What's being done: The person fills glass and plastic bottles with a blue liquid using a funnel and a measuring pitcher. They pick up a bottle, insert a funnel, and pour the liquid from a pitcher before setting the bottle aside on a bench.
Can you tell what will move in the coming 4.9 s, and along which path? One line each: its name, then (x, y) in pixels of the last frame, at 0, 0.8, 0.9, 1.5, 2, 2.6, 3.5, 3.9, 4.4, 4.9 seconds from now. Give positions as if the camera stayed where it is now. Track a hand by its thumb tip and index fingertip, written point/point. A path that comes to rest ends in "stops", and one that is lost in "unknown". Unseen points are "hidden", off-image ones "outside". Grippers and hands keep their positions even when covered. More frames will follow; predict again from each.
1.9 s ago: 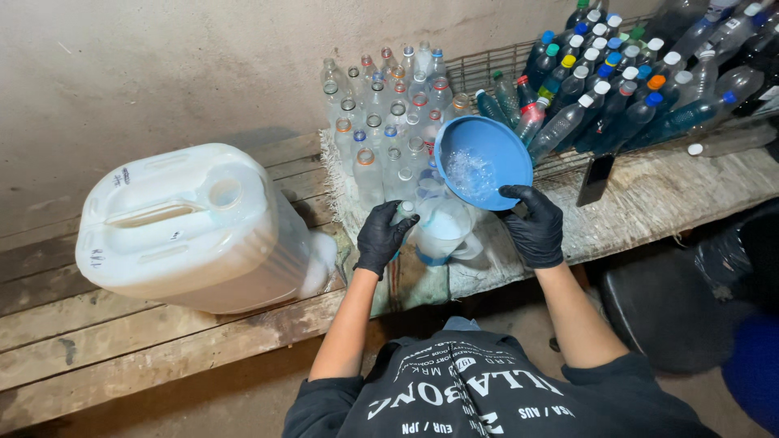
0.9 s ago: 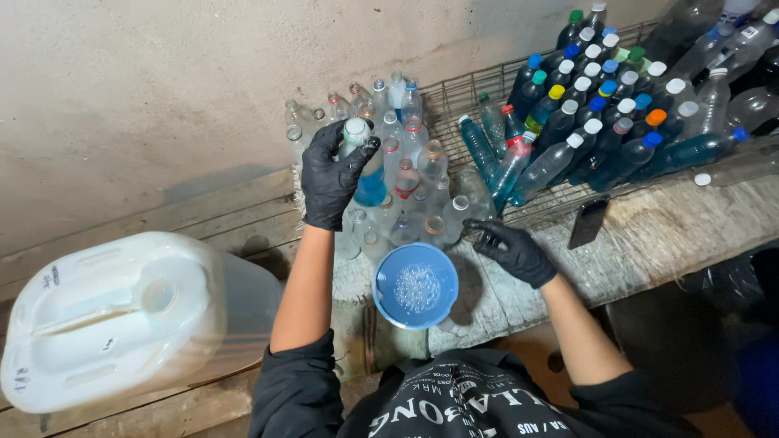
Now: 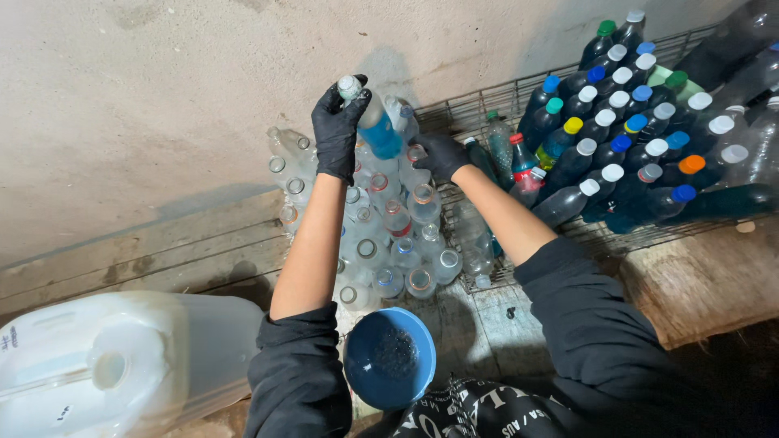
blue plastic funnel: (389, 358) (389, 358) (389, 358) (389, 358) (389, 358) (389, 358) (389, 358) (389, 358) (389, 358) (406, 340)
clear bottle with whitish neck: (371, 119) (369, 115) (369, 116) (365, 110) (396, 113) (399, 122) (401, 131) (393, 135) stops
clear bottle with blue neck ring: (407, 120) (407, 120) (407, 120) (399, 120) (438, 106) (467, 128) (467, 153) (393, 260) (316, 354) (350, 360)
left hand: (372, 87)/(356, 74) (370, 92)/(363, 76) (369, 92)/(363, 76) (373, 84)/(352, 68) (400, 89)/(392, 71) (406, 143)/(406, 124) (405, 128)/(403, 99) (408, 259)/(387, 186) (355, 343)/(327, 292) (377, 359)/(356, 324)
right hand: (409, 166)/(407, 140) (411, 169)/(407, 147) (403, 163)/(406, 145) (401, 122)/(408, 111) (447, 96)/(455, 75) (475, 118)/(488, 99) (479, 135)/(493, 108) (425, 225)/(436, 192) (376, 386)/(370, 339) (416, 378)/(416, 369)

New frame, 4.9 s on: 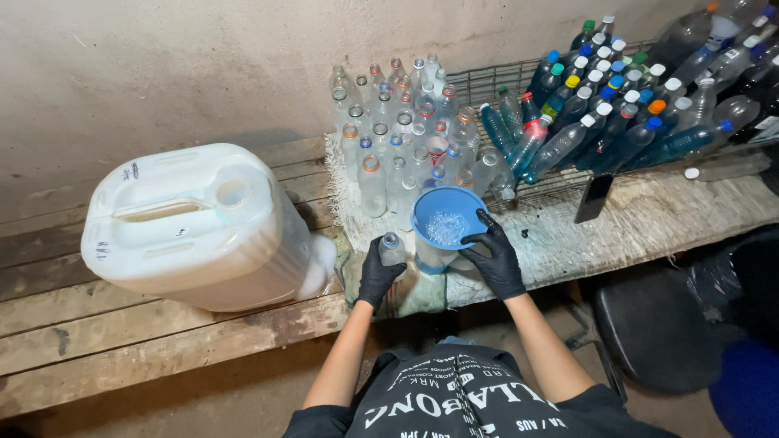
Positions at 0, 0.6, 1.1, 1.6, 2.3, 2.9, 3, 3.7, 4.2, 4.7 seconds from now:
blue plastic funnel: (449, 219) (424, 214) (399, 217) (385, 224) (368, 225) (375, 223) (378, 220) (390, 223) stops
translucent measuring pitcher: (433, 257) (433, 257) (433, 257) (433, 257) (444, 235) (475, 202) (477, 204) (484, 217) (484, 218) (483, 211)
clear bottle with blue neck ring: (392, 251) (397, 255) (388, 273) stops
left hand: (408, 264)/(388, 237) (412, 267)/(397, 237) (390, 267)/(338, 212) (383, 262)/(359, 234) (371, 263)/(338, 239) (378, 260)/(347, 234) (381, 259)/(351, 232) (391, 261)/(362, 234) stops
right hand: (459, 246)/(460, 238) (440, 244)/(442, 237) (425, 246)/(419, 225) (455, 239)/(468, 214) (467, 233)/(471, 234) (483, 171)/(501, 136) (488, 178)/(497, 146) (473, 194)/(468, 158) (470, 197)/(466, 163) (457, 190)/(458, 157)

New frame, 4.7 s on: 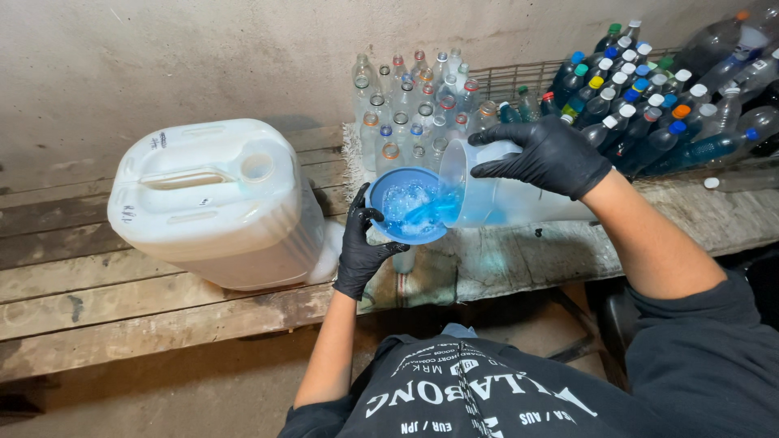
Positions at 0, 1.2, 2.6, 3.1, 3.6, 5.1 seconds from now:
translucent measuring pitcher: (506, 189) (512, 181) (507, 196) (465, 231) (465, 220) (465, 220)
left hand: (410, 242)/(381, 216) (412, 242)/(383, 220) (404, 239)/(376, 220) (404, 241)/(374, 223) (403, 241)/(374, 222) (413, 236)/(403, 225)
right hand: (478, 174)/(480, 143) (469, 183)/(470, 143) (535, 177)/(550, 167) (488, 228)/(485, 239) (473, 238)/(472, 244) (437, 229)/(443, 216)

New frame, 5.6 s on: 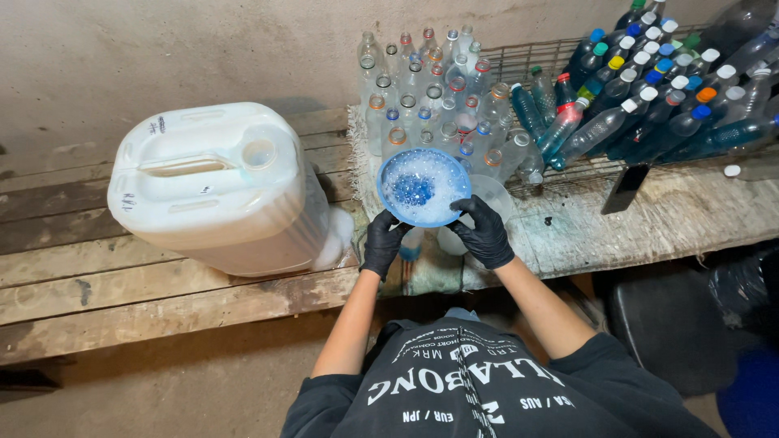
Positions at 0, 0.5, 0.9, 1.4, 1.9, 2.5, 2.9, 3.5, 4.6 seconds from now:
blue plastic funnel: (424, 189) (423, 187) (448, 162) (486, 134) (527, 122) (532, 127) (523, 135) (478, 191) (468, 188)
clear bottle with blue neck ring: (410, 245) (412, 243) (420, 228) (436, 201) (447, 188) (430, 197) (423, 196) (408, 190) (479, 48)
left hand: (412, 220)/(406, 210) (426, 225)/(416, 205) (439, 207)/(432, 186) (459, 191)/(453, 177) (461, 186)/(454, 170) (454, 182)/(445, 166) (443, 183)/(434, 164) (426, 175)/(411, 153) (486, 34)/(482, 7)
right hand: (445, 218)/(451, 202) (443, 220)/(450, 203) (468, 194)/(478, 179) (501, 168)/(514, 157) (538, 163)/(552, 154) (542, 168)/(557, 156) (534, 176)/(548, 162) (486, 223)/(495, 209) (514, 120)/(514, 106)

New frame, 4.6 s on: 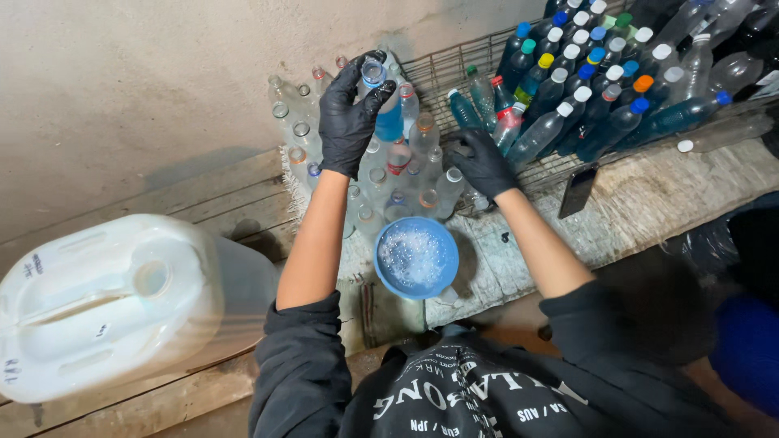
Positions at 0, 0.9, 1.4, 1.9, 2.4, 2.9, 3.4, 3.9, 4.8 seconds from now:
blue plastic funnel: (415, 258) (415, 258) (415, 258) (415, 258) (415, 258) (408, 262) (382, 255) (348, 275) (364, 280)
translucent measuring pitcher: (394, 332) (394, 332) (394, 332) (394, 332) (394, 332) (394, 332) (407, 335) (439, 362) (479, 402)
clear bottle with blue neck ring: (383, 103) (392, 125) (389, 130) (392, 123) (401, 130) stops
left hand: (389, 84)/(378, 56) (407, 117)/(394, 94) (394, 126)/(391, 112) (391, 133)/(395, 108) (383, 141)/(383, 121) (377, 288)/(385, 256) (364, 277)/(355, 270) (342, 295)/(339, 289) (361, 299)/(346, 295)
right hand: (449, 153)/(446, 137) (410, 150)/(410, 137) (410, 148)/(407, 136) (419, 142)/(415, 124) (462, 202)/(460, 187) (434, 290)/(441, 272) (440, 284)/(447, 278) (460, 296)/(467, 289) (481, 305)/(483, 308)

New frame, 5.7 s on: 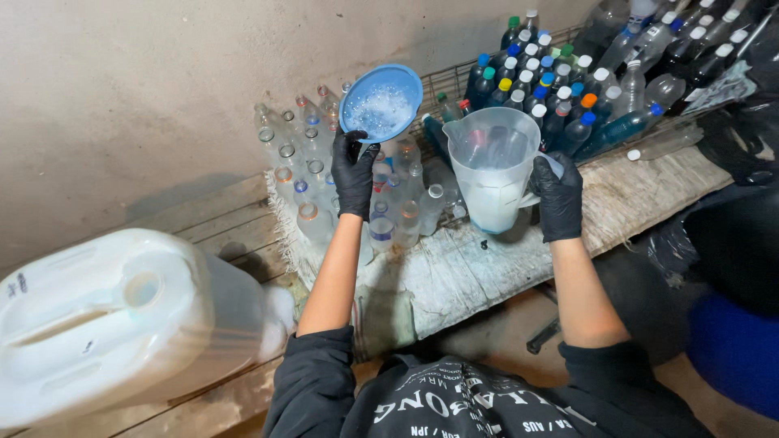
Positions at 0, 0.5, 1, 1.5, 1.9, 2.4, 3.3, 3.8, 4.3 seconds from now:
blue plastic funnel: (381, 106) (400, 104) (402, 100) (413, 116) (413, 118) (411, 120) (405, 108) (405, 104) (402, 102)
translucent measuring pitcher: (493, 168) (486, 103) (486, 82) (490, 83) (503, 83) (506, 73) (494, 58) (483, 75) (524, 119)
left hand: (376, 142)/(361, 132) (393, 137)/(382, 127) (394, 134)/(385, 123) (405, 145)/(398, 131) (405, 150)/(399, 134) (403, 153)/(396, 139) (400, 137)/(388, 128) (395, 142)/(386, 131) (391, 136)/(378, 123)
right hand: (537, 156)/(541, 162) (516, 82)/(532, 79) (482, 50)/(492, 40) (461, 68)/(471, 54) (453, 84)/(463, 64) (442, 97)/(451, 70) (447, 84)/(449, 58) (499, 68)/(513, 52) (563, 112)/(589, 108)

